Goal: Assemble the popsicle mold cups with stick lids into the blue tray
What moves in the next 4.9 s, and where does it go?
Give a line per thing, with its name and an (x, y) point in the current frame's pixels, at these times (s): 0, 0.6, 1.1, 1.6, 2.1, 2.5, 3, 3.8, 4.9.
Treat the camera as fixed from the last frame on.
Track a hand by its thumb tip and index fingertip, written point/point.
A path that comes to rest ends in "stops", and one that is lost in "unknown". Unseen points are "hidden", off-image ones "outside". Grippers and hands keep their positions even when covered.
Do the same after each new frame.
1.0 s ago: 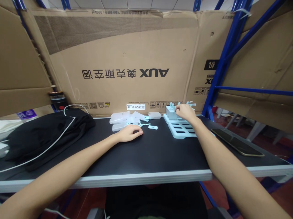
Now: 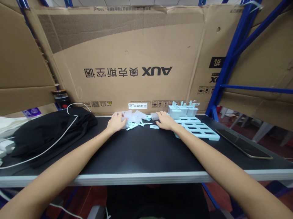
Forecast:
translucent popsicle mold cup: (155, 116) (157, 118) (160, 114) (156, 118) (153, 122) (153, 122) (151, 124) (148, 127) (138, 121)
light blue slotted mold lid: (154, 127) (154, 127) (154, 127) (154, 127) (154, 127) (154, 127) (152, 130) (149, 133) (141, 127)
left hand: (127, 118)/(124, 117) (126, 120)/(123, 116) (126, 119)/(124, 116) (126, 119)/(125, 116) (133, 122)/(133, 120) (135, 125)/(136, 125) (141, 135)/(144, 134) (143, 137)/(148, 136) (138, 123)/(135, 115)
right hand: (156, 121)/(156, 114) (157, 123)/(159, 116) (161, 117)/(159, 114) (157, 119)/(153, 112) (155, 121)/(148, 114) (155, 127)/(149, 116) (153, 130)/(146, 119) (151, 132)/(143, 121) (156, 130)/(153, 128)

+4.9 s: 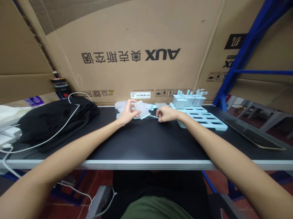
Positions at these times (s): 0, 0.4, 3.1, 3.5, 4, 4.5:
translucent popsicle mold cup: (141, 109) (140, 109) (145, 117) (149, 120) (153, 117) (152, 116)
light blue slotted mold lid: (145, 116) (147, 110) (152, 116) (157, 120) (155, 114) (154, 111)
light blue popsicle stick: (155, 117) (167, 108) hidden (220, 134) (176, 106) (161, 109)
left hand: (142, 112)/(138, 103) (141, 112)/(136, 105) (145, 121)/(142, 113) (151, 124)/(151, 117) (158, 121)/(155, 114) (160, 118)/(157, 112)
right hand: (160, 120)/(157, 117) (167, 112)/(166, 111) unknown

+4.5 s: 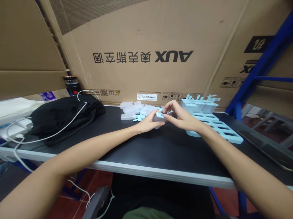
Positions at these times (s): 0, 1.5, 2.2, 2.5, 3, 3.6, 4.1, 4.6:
translucent popsicle mold cup: (158, 120) hidden (204, 109) (203, 109) (200, 111) (203, 110) stops
light blue slotted mold lid: (160, 115) hidden (208, 103) (204, 104) (201, 105) (204, 105) stops
light blue popsicle stick: (168, 114) hidden (210, 99) (209, 98) (203, 100) (206, 99) (206, 99) hidden
left hand: (166, 123)/(163, 116) (166, 131)/(166, 128) (165, 133)/(165, 131) (165, 133)/(165, 131) (165, 133)/(165, 132) (151, 117)/(151, 114) (148, 117)/(148, 113) (148, 118)/(148, 114)

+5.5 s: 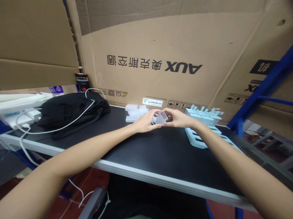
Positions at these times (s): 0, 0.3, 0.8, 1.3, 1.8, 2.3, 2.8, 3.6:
translucent popsicle mold cup: (161, 118) (161, 121) (162, 129) (162, 130) (160, 122) (161, 123) (162, 124) (161, 129)
light blue slotted mold lid: hidden hidden (164, 118) (167, 118) (164, 120) (161, 122) (161, 124) (160, 129)
left hand: (162, 125)/(161, 112) (161, 127)/(163, 119) (157, 135)/(163, 131) (160, 136)/(168, 126) (165, 127)/(162, 112) (165, 125)/(163, 120) (166, 126)/(163, 124) (163, 134)/(162, 129)
right hand: (163, 125)/(159, 116) (166, 121)/(162, 117) (169, 120)/(167, 118) (168, 121)/(169, 121) (163, 122)/(165, 120) (164, 124)/(161, 122) (165, 127)/(164, 125) (169, 126)/(169, 126)

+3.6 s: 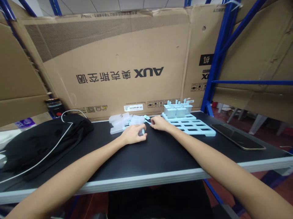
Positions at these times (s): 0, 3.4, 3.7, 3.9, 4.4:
translucent popsicle mold cup: (141, 131) (145, 129) (151, 132) stops
light blue slotted mold lid: (143, 131) (145, 122) (150, 125) stops
light blue popsicle stick: (148, 123) (145, 117) (150, 120) stops
left hand: (146, 135)/(145, 130) (147, 132)/(145, 122) (152, 136)/(149, 125) stops

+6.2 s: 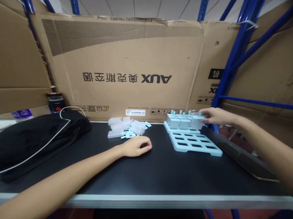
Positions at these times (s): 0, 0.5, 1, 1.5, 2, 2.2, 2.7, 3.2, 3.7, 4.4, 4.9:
translucent popsicle mold cup: (138, 128) (138, 128) (138, 128) (138, 128) (138, 128) (138, 128) (140, 132) (145, 140) (144, 141) (141, 139) (142, 135)
light blue slotted mold lid: (148, 125) (148, 125) (148, 125) (148, 125) (148, 125) (145, 124) (147, 123) (147, 124) (154, 126) (156, 129) (148, 132)
left hand: (151, 148)/(151, 150) (151, 150)/(151, 151) (151, 151)/(151, 152) (149, 151)/(150, 152) (148, 150)/(148, 151) (144, 142)/(145, 141) (143, 139)/(141, 133) (148, 146)/(146, 137) (149, 150)/(144, 137) (147, 146)/(142, 137) (148, 144)/(143, 126)
right hand: (199, 122)/(198, 119) (197, 124)/(194, 120) (200, 133)/(197, 119) (201, 124)/(197, 114) (150, 127)/(146, 123) (147, 125)/(144, 122) (152, 127)/(150, 123) (150, 127)/(149, 124) (156, 128)/(156, 124) (156, 127)/(158, 131) (149, 131)/(149, 132)

